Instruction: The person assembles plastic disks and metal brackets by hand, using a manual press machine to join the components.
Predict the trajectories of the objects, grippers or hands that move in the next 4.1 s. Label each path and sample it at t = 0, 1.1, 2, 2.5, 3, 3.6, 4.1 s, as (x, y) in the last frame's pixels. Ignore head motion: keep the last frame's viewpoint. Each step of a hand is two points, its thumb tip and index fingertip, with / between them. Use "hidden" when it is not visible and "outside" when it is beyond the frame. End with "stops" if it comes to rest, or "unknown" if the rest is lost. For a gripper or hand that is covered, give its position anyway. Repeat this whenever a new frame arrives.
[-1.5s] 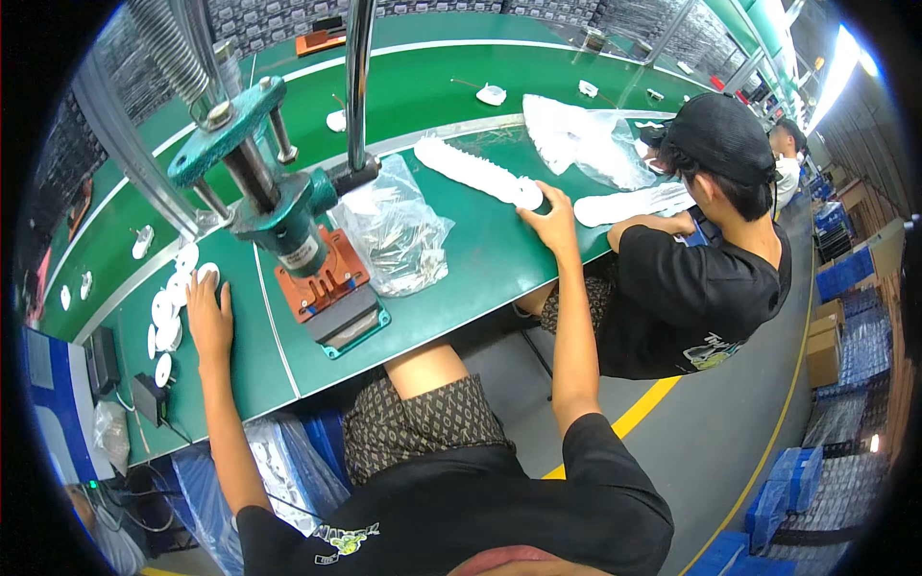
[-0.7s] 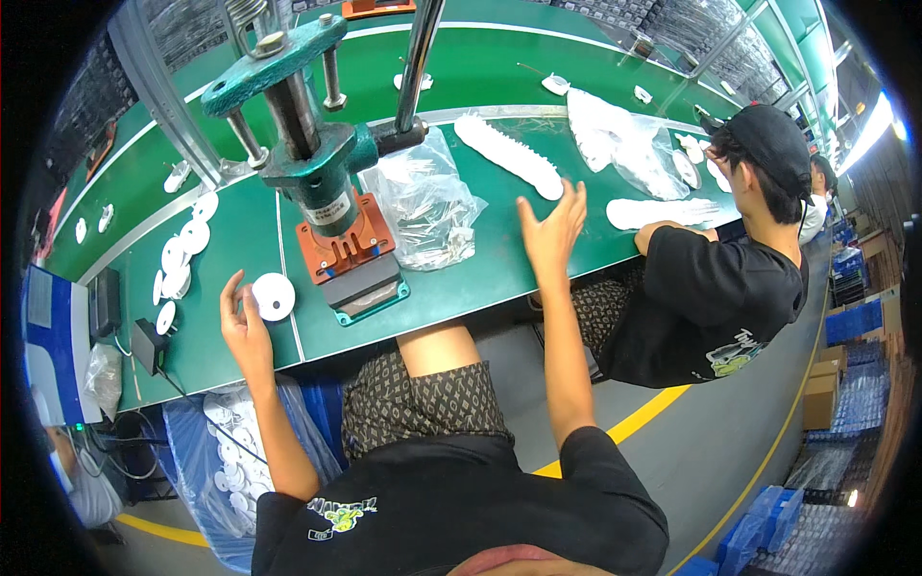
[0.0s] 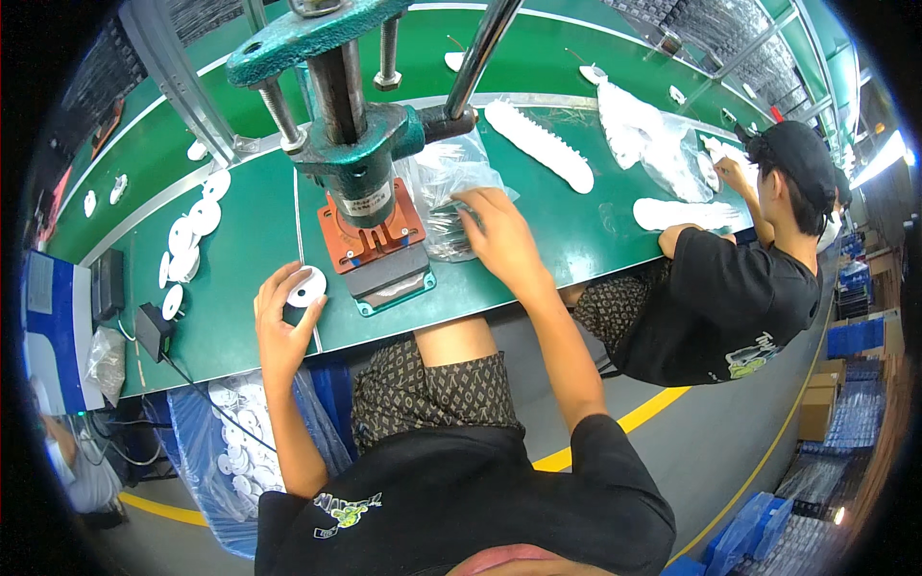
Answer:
press lever with red knob: (494, 26) (494, 26) (494, 26) (494, 26) (508, 5) (561, 71) (500, 28)
white plastic disk: (304, 287) (335, 301) (338, 302) (368, 212) (371, 215) (375, 213) (411, 312)
thin metal bracket: hidden (398, 282) (355, 310) hidden hidden hidden hidden
left hand: (320, 305)/(301, 272) (338, 327)/(329, 305) (344, 330)/(336, 307) (390, 257)/(371, 217) (394, 242)/(360, 199) (384, 248)/(364, 202) (360, 344)/(363, 314)
right hand: (467, 214)/(466, 202) (421, 278)/(417, 266) (368, 339)/(365, 310) (456, 298)/(454, 286) unknown

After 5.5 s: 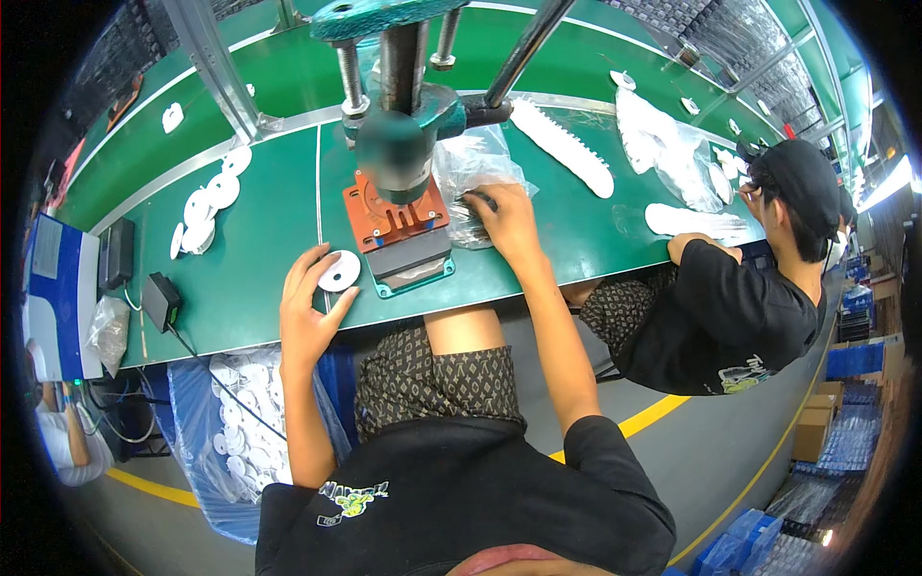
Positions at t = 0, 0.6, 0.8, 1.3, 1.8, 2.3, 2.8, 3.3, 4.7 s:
press lever with red knob: (547, 22) (547, 22) (547, 22) (547, 22) (547, 22) (547, 22) (536, 20) (589, 221) (560, 4)
white plastic disk: (337, 271) (336, 272) (344, 273) (343, 279) (342, 276) (397, 199) (401, 194) (404, 200) (607, 186)
thin metal bracket: hidden (488, 221) (407, 278) (359, 297) hidden hidden hidden hidden hidden
left hand: (347, 292)/(332, 257) (351, 297)/(336, 264) (353, 297)/(341, 266) (356, 303)/(344, 266) (351, 306)/(344, 269) (409, 226)/(389, 190) (423, 221)/(393, 164) (408, 221)/(391, 168) (210, 202)/(186, 200)
right hand: (469, 199)/(474, 192) (501, 218)/(494, 211) (426, 274)/(427, 263) (368, 302)/(369, 293) (366, 335)/(364, 292) (463, 285)/(464, 268) outside (700, 348)/(647, 333) (586, 196)/(604, 179)

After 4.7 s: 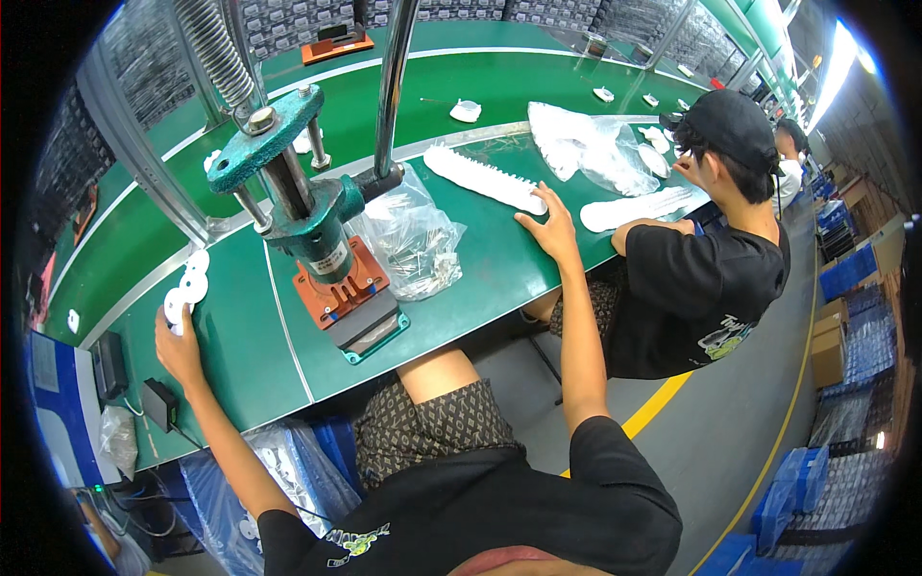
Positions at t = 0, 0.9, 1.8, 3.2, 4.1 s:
press lever with red knob: (401, 43) (401, 43) (401, 43) (401, 43) (446, 113)
white plastic disk: (176, 305) (246, 318) (315, 360) (324, 368) (346, 272)
left hand: (182, 307)/(160, 307) (250, 336)/(226, 305) (329, 386)/(323, 345) (333, 377)/(322, 362) (362, 297)/(333, 273)
right hand: (520, 217)/(533, 196) (405, 249)/(410, 240) (427, 304)/(422, 295) (416, 355)/(411, 337) (618, 46)/(518, 55)

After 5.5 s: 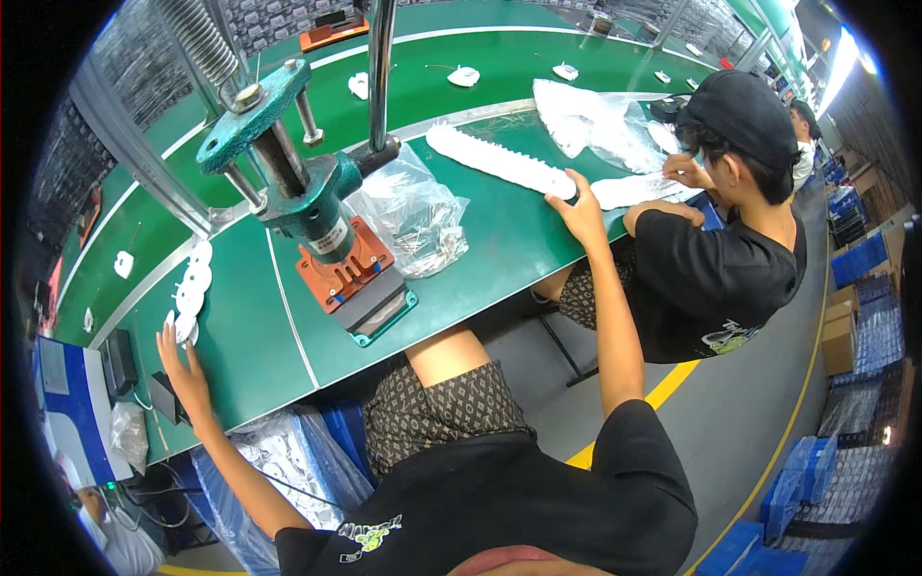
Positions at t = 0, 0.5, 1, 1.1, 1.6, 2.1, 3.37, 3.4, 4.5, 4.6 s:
press lever with red knob: (382, 40) (382, 40) (382, 40) (382, 40) (382, 40) (382, 40) (382, 40) (382, 40) (474, 122) (406, 28)
white plastic disk: (187, 331) (183, 334) (318, 329) (317, 329) (320, 335) (332, 336) (354, 293) (352, 283) (340, 262) (347, 264)
thin metal bracket: hidden hidden hidden hidden (429, 243) (335, 347) hidden hidden hidden hidden
left hand: (182, 344)/(167, 322) (180, 352)/(172, 342) (317, 355)/(312, 342) (318, 355)/(311, 339) (323, 358)/(314, 340) (338, 358)/(325, 343) (361, 325)/(352, 308) (359, 314)/(350, 296) (349, 278)/(323, 242) (358, 284)/(335, 252)
right hand: (549, 196)/(570, 169) (521, 206)/(531, 193) (415, 241)/(414, 233) (416, 239)/(416, 232) (428, 251)/(426, 244) (347, 350)/(337, 342) (436, 334)/(440, 307) (434, 335)/(438, 309) (643, 204)/(601, 118) (491, 167)/(540, 15)

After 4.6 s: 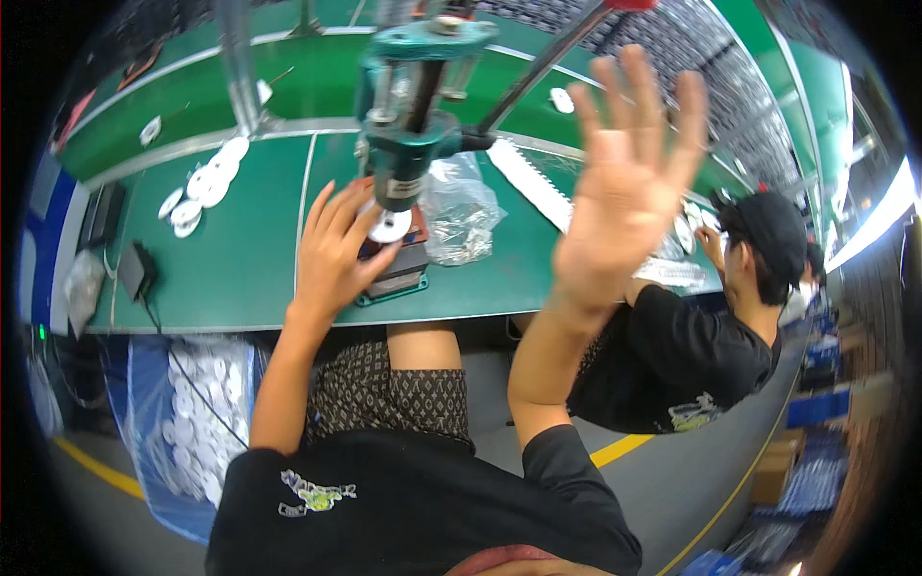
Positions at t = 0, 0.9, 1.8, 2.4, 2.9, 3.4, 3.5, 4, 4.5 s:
press lever with red knob: (555, 55) (555, 55) (555, 55) (555, 55) (555, 55) (555, 55) (555, 55) (555, 55) (540, 99)
white plastic disk: (388, 222) (581, 245) stops
white plastic disk: (184, 213) (186, 216) (331, 284) (336, 293) (331, 298) (323, 299) (327, 301) (381, 215) (380, 218)
thin metal bracket: hidden hidden (448, 217) (381, 304) (339, 310) hidden hidden hidden hidden
left hand: (383, 246)/(379, 206) (194, 229)/(181, 209) (327, 309)/(325, 285) (337, 324)/(334, 285) (344, 326)/(334, 300) (318, 329)/(318, 297) (317, 329)/(316, 299) (383, 255)/(378, 222) (396, 246)/(378, 192)
right hand: (607, 190)/(673, 100) (562, 250)/(588, 237) (454, 227)/(457, 221) (385, 309)/(390, 295) (349, 311)/(341, 307) (321, 335)/(321, 304) (338, 344)/(343, 307) (439, 308)/(453, 288) (669, 48)/(615, 50)

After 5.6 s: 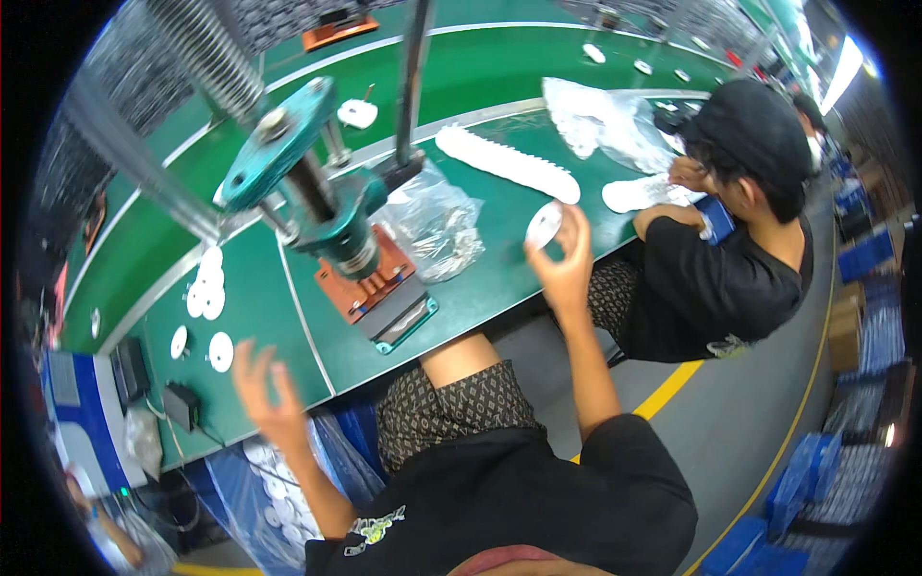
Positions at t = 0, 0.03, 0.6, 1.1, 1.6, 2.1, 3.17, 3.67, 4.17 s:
press lever with red knob: (415, 50) (415, 50) (415, 50) (415, 50) (415, 50) (415, 50) (415, 50) (415, 50) (429, 73)
white plastic disk: (543, 225) (563, 212) (574, 197) (574, 197) (574, 197) (574, 197) (574, 197) (574, 197) hidden
white plastic disk: (220, 351) (220, 351) (269, 345) (323, 328) (347, 350) (351, 353) (346, 355) (372, 320) (359, 267)
thin metal bracket: hidden hidden hidden hidden (436, 280) (381, 361) hidden hidden hidden
left hand: (281, 369)/(268, 352) (257, 362)/(238, 347) (253, 348)/(257, 341) (309, 319)/(298, 304) (357, 369)/(351, 345) (368, 369)/(360, 345) (371, 369)/(359, 344) (393, 347)/(378, 326) (376, 286)/(351, 262)
right hand: (524, 249)/(556, 208) (545, 230)/(575, 196) (547, 214)/(563, 199) (453, 242)/(454, 238) (447, 280)/(436, 274) (385, 366)/(383, 346) (364, 369)/(347, 355) (447, 352)/(445, 332) unknown

